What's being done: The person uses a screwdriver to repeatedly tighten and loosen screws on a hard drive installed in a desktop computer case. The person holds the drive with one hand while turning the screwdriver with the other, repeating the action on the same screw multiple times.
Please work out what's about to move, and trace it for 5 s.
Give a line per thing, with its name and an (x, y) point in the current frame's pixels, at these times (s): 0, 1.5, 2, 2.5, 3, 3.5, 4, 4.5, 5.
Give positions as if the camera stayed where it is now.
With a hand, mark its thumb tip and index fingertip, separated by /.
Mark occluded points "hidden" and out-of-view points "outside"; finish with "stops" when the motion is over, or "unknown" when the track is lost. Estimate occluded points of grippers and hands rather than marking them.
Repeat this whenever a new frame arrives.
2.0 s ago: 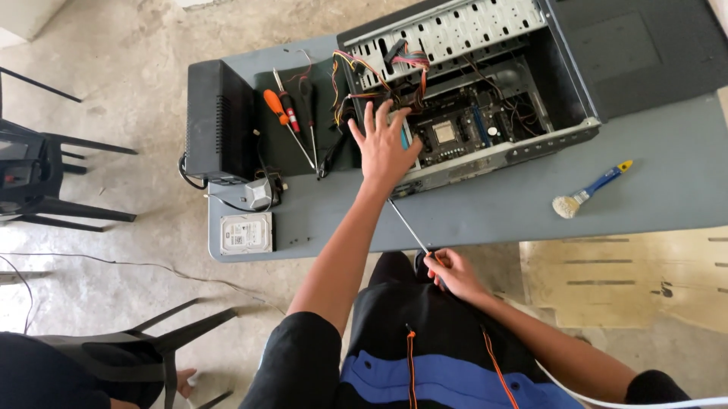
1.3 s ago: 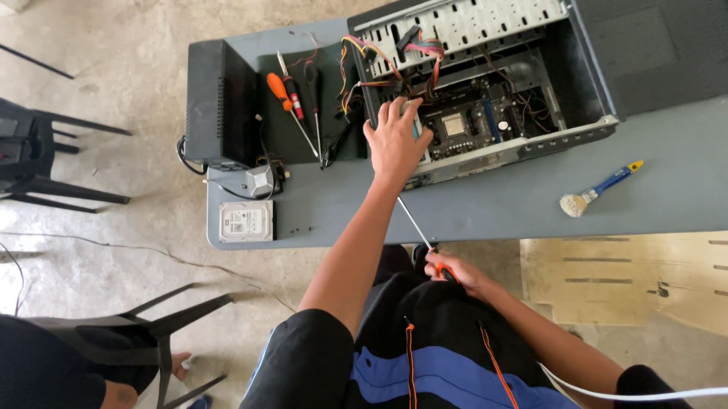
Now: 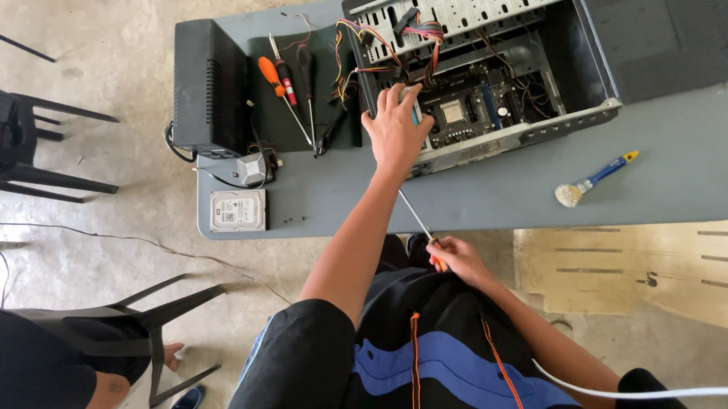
long screwdriver with orange and black handle: (427, 232) (424, 232) (423, 232) (422, 233) (423, 232) (422, 260) (459, 236) (432, 228) (431, 228)
right hand: (428, 245)/(431, 250) (430, 236)/(423, 255) (432, 235)/(423, 253) (427, 239)/(427, 250) (432, 233)/(425, 258) (432, 279)/(432, 262) (472, 261)/(467, 250) (439, 246)/(437, 245) (439, 246)/(439, 251)

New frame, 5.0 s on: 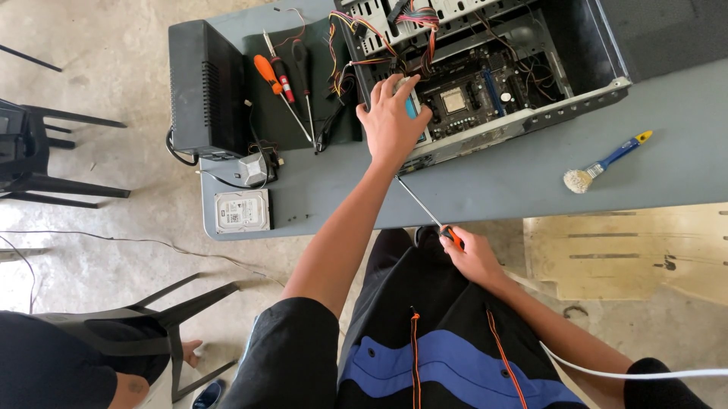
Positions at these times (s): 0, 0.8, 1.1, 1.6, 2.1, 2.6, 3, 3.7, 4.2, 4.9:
long screwdriver with orange and black handle: (435, 219) (430, 222) (428, 225) (427, 228) (451, 227) (437, 222) (439, 219) (435, 225) (430, 230) (433, 231)
left hand: (423, 108)/(416, 78) (423, 109)/(416, 79) (421, 110)/(414, 79) (421, 112)/(413, 80) (429, 97)/(408, 64) (420, 99)/(406, 71) stops
right hand: (444, 238)/(444, 242) (436, 238)/(442, 252) (430, 241)/(448, 252) (429, 239)/(428, 252) (464, 254)/(455, 226) (449, 250)/(441, 220) (451, 250)/(444, 218) (442, 249)/(446, 240) (442, 243)/(425, 249) (442, 244)/(427, 247)

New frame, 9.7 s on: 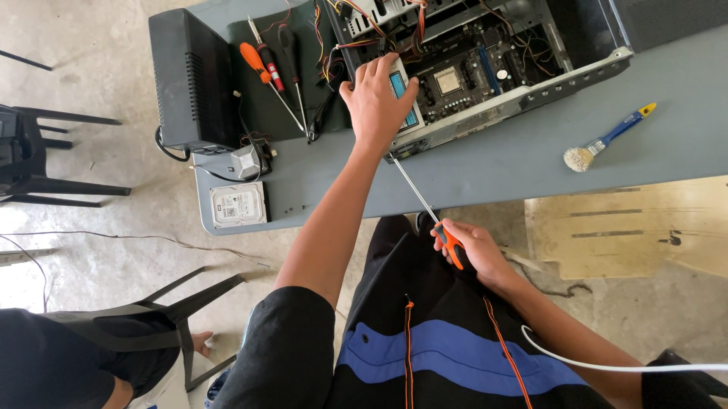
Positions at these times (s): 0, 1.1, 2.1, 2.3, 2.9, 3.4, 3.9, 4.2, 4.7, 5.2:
long screwdriver with orange and black handle: (431, 214) (431, 212) (467, 204) (464, 202) (465, 205) (465, 201) (463, 209) stops
right hand: (444, 220)/(433, 237) (445, 218)/(430, 236) (470, 224)/(473, 224) (469, 221)/(471, 221) (467, 221)/(471, 222) (471, 222)/(477, 219) (468, 229)/(474, 226) (465, 225)/(466, 230) (475, 223)/(460, 232) (474, 214)/(454, 231)

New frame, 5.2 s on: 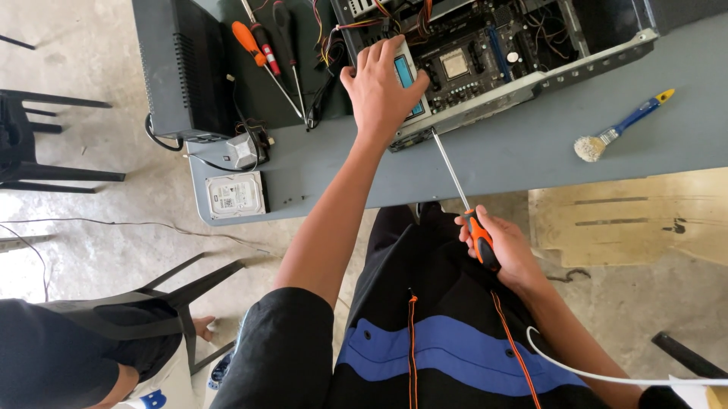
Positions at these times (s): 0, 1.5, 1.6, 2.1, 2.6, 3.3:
right hand: (477, 207)/(456, 224) (478, 210)/(483, 213) stops

